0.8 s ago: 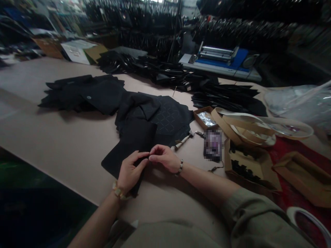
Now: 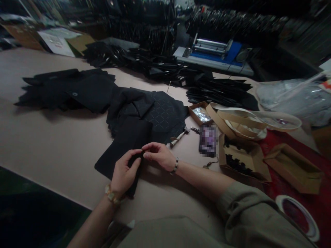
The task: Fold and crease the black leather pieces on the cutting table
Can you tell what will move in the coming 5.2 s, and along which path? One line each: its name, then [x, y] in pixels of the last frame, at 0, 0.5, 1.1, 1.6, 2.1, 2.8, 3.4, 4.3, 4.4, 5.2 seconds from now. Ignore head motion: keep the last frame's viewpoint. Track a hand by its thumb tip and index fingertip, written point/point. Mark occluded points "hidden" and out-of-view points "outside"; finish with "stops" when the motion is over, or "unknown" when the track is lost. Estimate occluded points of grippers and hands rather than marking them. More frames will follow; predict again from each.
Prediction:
black leather piece: [124, 150] [126, 152] [126, 151] [126, 151] [125, 151] [127, 150] [136, 142] [143, 140] stops
left hand: [141, 157]/[141, 150] [142, 158]/[143, 152] [140, 155]/[142, 153] [140, 155]/[143, 152] [140, 156]/[143, 154] [142, 159]/[143, 157] [142, 162]/[145, 157] [143, 152]/[146, 147] [142, 153]/[145, 148] [141, 154]/[145, 150]
right hand: [143, 156]/[144, 150] [144, 153]/[146, 150] [142, 157]/[143, 155] [143, 155]/[144, 155] [141, 158]/[144, 155] [142, 157]/[144, 155] [146, 162]/[146, 160] [144, 153]/[146, 153] [144, 154]/[145, 153] [145, 150]/[144, 147]

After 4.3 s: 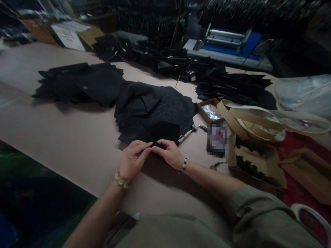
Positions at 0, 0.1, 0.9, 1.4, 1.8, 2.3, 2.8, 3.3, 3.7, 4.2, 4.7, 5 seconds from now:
black leather piece: [150, 136] [150, 136] [149, 138] [150, 141] [149, 141] [145, 142] [144, 142] [146, 142] [147, 141] [147, 141] [146, 140] [144, 135]
left hand: [150, 148]/[153, 143] [149, 149]/[152, 144] [148, 150]/[152, 146] [151, 152]/[156, 148] [153, 155]/[160, 150] [152, 156]/[159, 152] [150, 156]/[156, 152] [152, 157]/[158, 153] [153, 156]/[160, 152] [153, 157]/[160, 153] [146, 151]/[149, 146] [145, 150]/[145, 146]
right hand: [151, 149]/[153, 149] [151, 150]/[152, 150] [152, 147]/[151, 143] [203, 125]/[202, 119] [208, 128]/[222, 125] [208, 128]/[219, 124] [217, 123]/[222, 122] [226, 136]/[226, 132] [210, 128]/[221, 127] [209, 127]/[221, 127] [179, 132]/[180, 127] [146, 151]/[146, 147]

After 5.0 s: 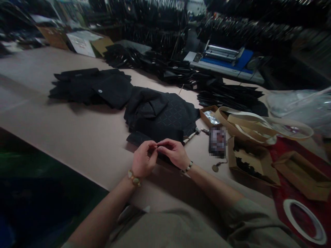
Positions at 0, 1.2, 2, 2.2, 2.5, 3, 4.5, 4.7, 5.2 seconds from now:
black leather piece: [155, 135] [112, 128] [141, 137] [141, 138] [142, 139] [142, 140] [145, 139] [147, 136] [150, 133]
left hand: [156, 149]/[156, 145] [132, 138]/[138, 136] [156, 145]/[156, 144] [156, 144]/[157, 144] [156, 143]/[151, 132] [155, 140]/[156, 142] [156, 147]/[161, 144] [156, 147]/[160, 143] [156, 150]/[158, 149]
right hand: [158, 148]/[157, 146] [153, 149]/[152, 147] [159, 144]/[159, 143] [158, 144]/[159, 143] [158, 143]/[158, 141] [158, 142]/[159, 142] [163, 142]/[160, 143] [164, 143]/[162, 145] [164, 146]/[160, 149]

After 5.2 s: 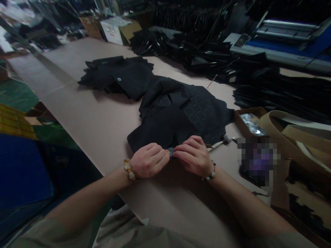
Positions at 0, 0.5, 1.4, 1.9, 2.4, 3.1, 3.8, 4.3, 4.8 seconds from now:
black leather piece: [163, 134] [161, 139] [120, 43] [102, 64] stops
black leather piece: [167, 94] [167, 94] [167, 94] [176, 107] [165, 118] [150, 167] [150, 109] [116, 135] [103, 69]
left hand: [166, 158]/[169, 156] [165, 166]/[160, 168] [123, 67]/[121, 71] [159, 124]/[165, 126] [141, 130]/[148, 127] [136, 147]/[137, 148] [119, 77]/[129, 83] [99, 118]/[101, 118] [114, 112]/[126, 110]

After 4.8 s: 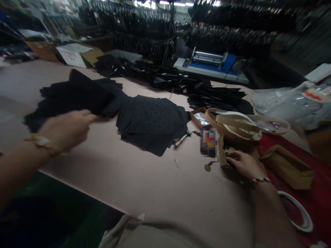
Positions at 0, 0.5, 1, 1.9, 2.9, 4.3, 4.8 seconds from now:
black leather piece: [85, 96] [126, 138] [147, 139] [144, 133] [141, 137] stops
left hand: [95, 128]/[105, 125] [137, 147]/[142, 140] [156, 150]/[160, 145] [152, 144]/[153, 140] [150, 143]/[151, 141] stops
right hand: [227, 157]/[227, 157] [231, 154]/[230, 151] [231, 151]/[231, 150] [153, 143]/[156, 139] [153, 142]/[154, 141] stops

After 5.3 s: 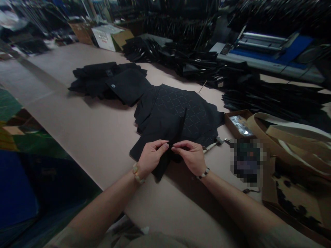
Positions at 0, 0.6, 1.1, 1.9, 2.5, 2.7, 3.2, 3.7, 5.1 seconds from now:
black leather piece: [159, 138] [158, 136] [161, 136] [167, 134] [166, 135] [167, 136] [168, 136] [166, 138] [106, 67]
left hand: [170, 144]/[172, 144] [171, 151]/[173, 147] [170, 153]/[176, 150] [169, 154]/[172, 150] [167, 159]/[169, 159] [168, 157]/[171, 156] [169, 158]/[172, 157] [167, 163]/[171, 162] [162, 110]/[159, 105]
right hand: [171, 148]/[173, 145] [173, 148]/[178, 143] [178, 151]/[177, 152] [179, 153]/[176, 156] [175, 156]/[174, 157] [176, 156]/[180, 162] [175, 159]/[174, 157] [174, 161]/[173, 162] [275, 187]/[273, 185]

